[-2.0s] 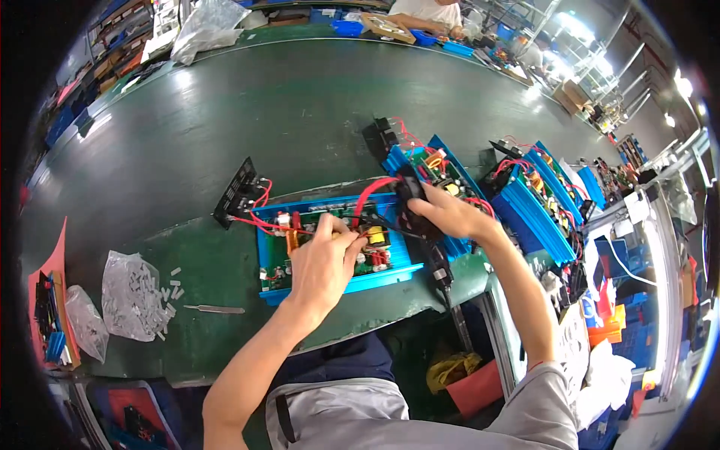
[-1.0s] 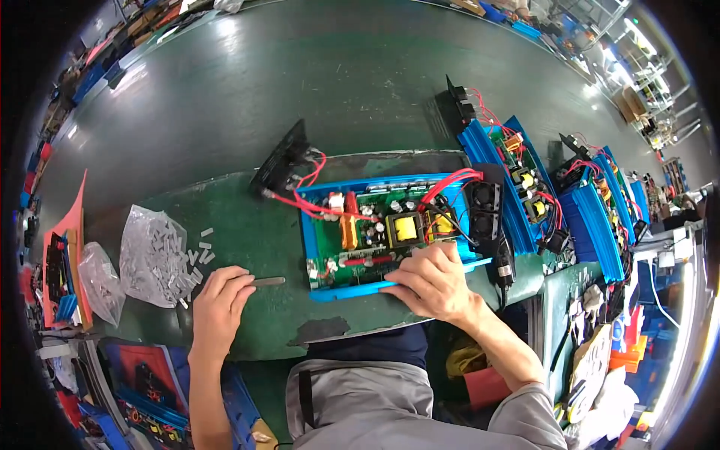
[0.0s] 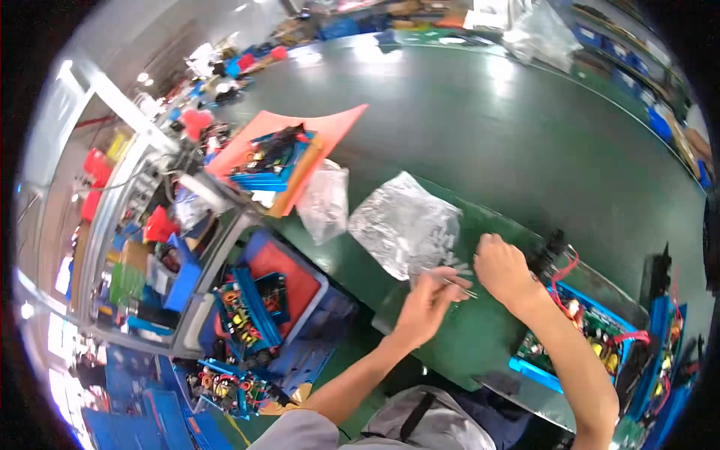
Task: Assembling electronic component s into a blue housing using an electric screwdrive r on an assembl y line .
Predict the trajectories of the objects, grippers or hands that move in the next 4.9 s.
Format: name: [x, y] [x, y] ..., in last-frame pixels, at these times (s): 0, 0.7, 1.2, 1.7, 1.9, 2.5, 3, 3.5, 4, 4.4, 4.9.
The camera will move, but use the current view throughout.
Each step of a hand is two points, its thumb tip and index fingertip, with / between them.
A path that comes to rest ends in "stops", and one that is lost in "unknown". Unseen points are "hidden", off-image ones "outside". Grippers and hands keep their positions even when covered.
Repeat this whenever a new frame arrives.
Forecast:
metal tweezers: [448, 281] [526, 342] [538, 357] [563, 366] [573, 360] [573, 355] [561, 373] [566, 381] [562, 398] [584, 389] [548, 415]
black electric screwdriver: [621, 405] [621, 405] [621, 405] [582, 439] outside [526, 429] [519, 448] stops
left hand: [445, 287]/[449, 281] [527, 349]/[528, 335] [540, 362]/[537, 353] [563, 368]/[568, 363] [569, 358]/[575, 350] [570, 350]/[576, 341] [561, 372]/[570, 370] [567, 381]/[577, 377] [570, 395]/[584, 388] [582, 381]/[589, 376] [556, 392]/[572, 381]
right hand: [478, 257]/[479, 248] [561, 376]/[560, 365] [598, 411]/[610, 408] outside outside outside/[510, 439] outside/[491, 449] outside outside outside outside/[493, 447]

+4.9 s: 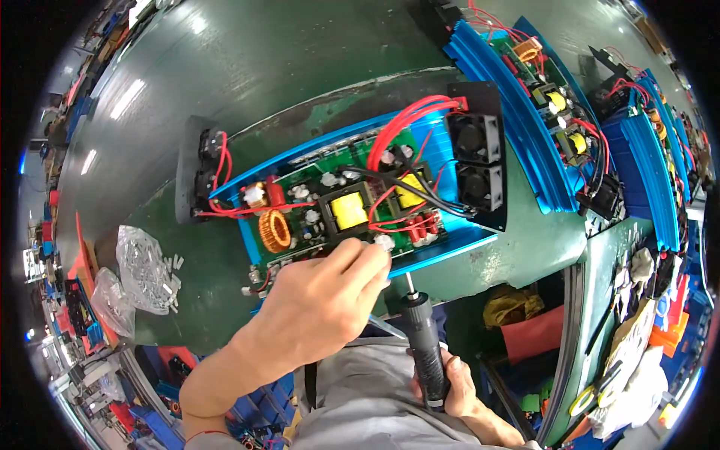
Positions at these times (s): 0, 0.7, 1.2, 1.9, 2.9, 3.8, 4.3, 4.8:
metal tweezers: [385, 326] [219, 286] [213, 293] stops
black electric screwdriver: [425, 349] [455, 326] [392, 341] [397, 345] [403, 359] [408, 354] [434, 331] [397, 338]
left hand: [372, 287]/[379, 261] [230, 290]/[218, 279] [147, 248]/[149, 240] [309, 239]/[315, 228] [334, 257]/[334, 250] [336, 303]/[359, 269] [348, 275]/[353, 239] [161, 258]/[159, 252]
right hand: [456, 357]/[408, 353] [483, 342]/[448, 324] [416, 363]/[402, 339] [419, 359]/[393, 339] [436, 347]/[378, 364] [443, 360]/[393, 370] [470, 336]/[425, 336] [423, 359]/[402, 340]

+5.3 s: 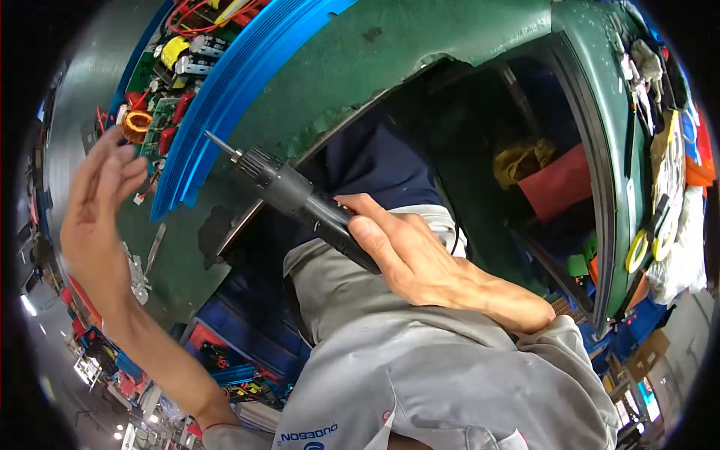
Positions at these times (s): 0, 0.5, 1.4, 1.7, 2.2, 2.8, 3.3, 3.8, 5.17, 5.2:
black electric screwdriver: [306, 205] [294, 203] [343, 223] [349, 223] [381, 197] [338, 209] [295, 219] [290, 215] [336, 234] [341, 233]
left hand: [103, 162]/[110, 143] [136, 144]/[132, 130] [172, 162]/[178, 133] [183, 179]/[182, 141] [171, 172]/[163, 140] [123, 256]/[120, 256] [112, 183]/[116, 168] [143, 165]/[141, 156] [193, 202]/[174, 167] [192, 196]/[170, 166]
right hand: [354, 220]/[335, 207] [343, 204]/[325, 224] [378, 195]/[336, 253] [379, 210]/[349, 242] [406, 187]/[377, 208] [373, 220]/[357, 215] [333, 233]/[325, 211] [325, 220]/[315, 223] [351, 211]/[318, 259] [355, 211]/[325, 253]

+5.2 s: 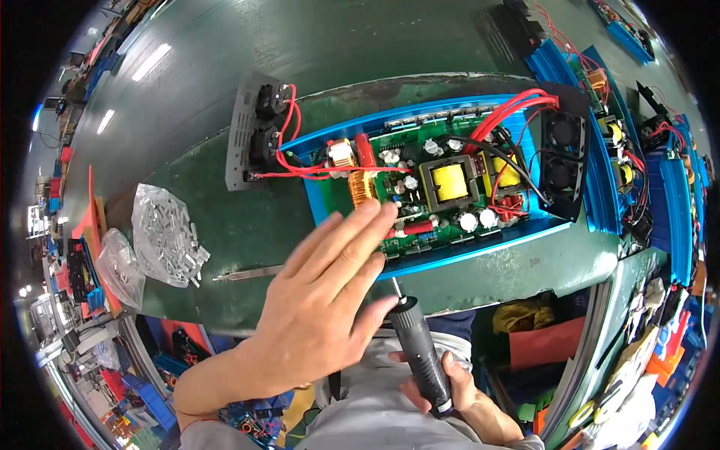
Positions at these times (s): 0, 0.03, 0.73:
blue housing with circuit board: [428, 186] [428, 186] [348, 52]
black electric screwdriver: [421, 354] [422, 354] [518, 275]
left hand: [370, 303]/[377, 269] [370, 297]/[375, 267] [277, 98]/[258, 89]
right hand: [450, 352]/[386, 358] [451, 352]/[391, 355] [506, 325]/[533, 285]

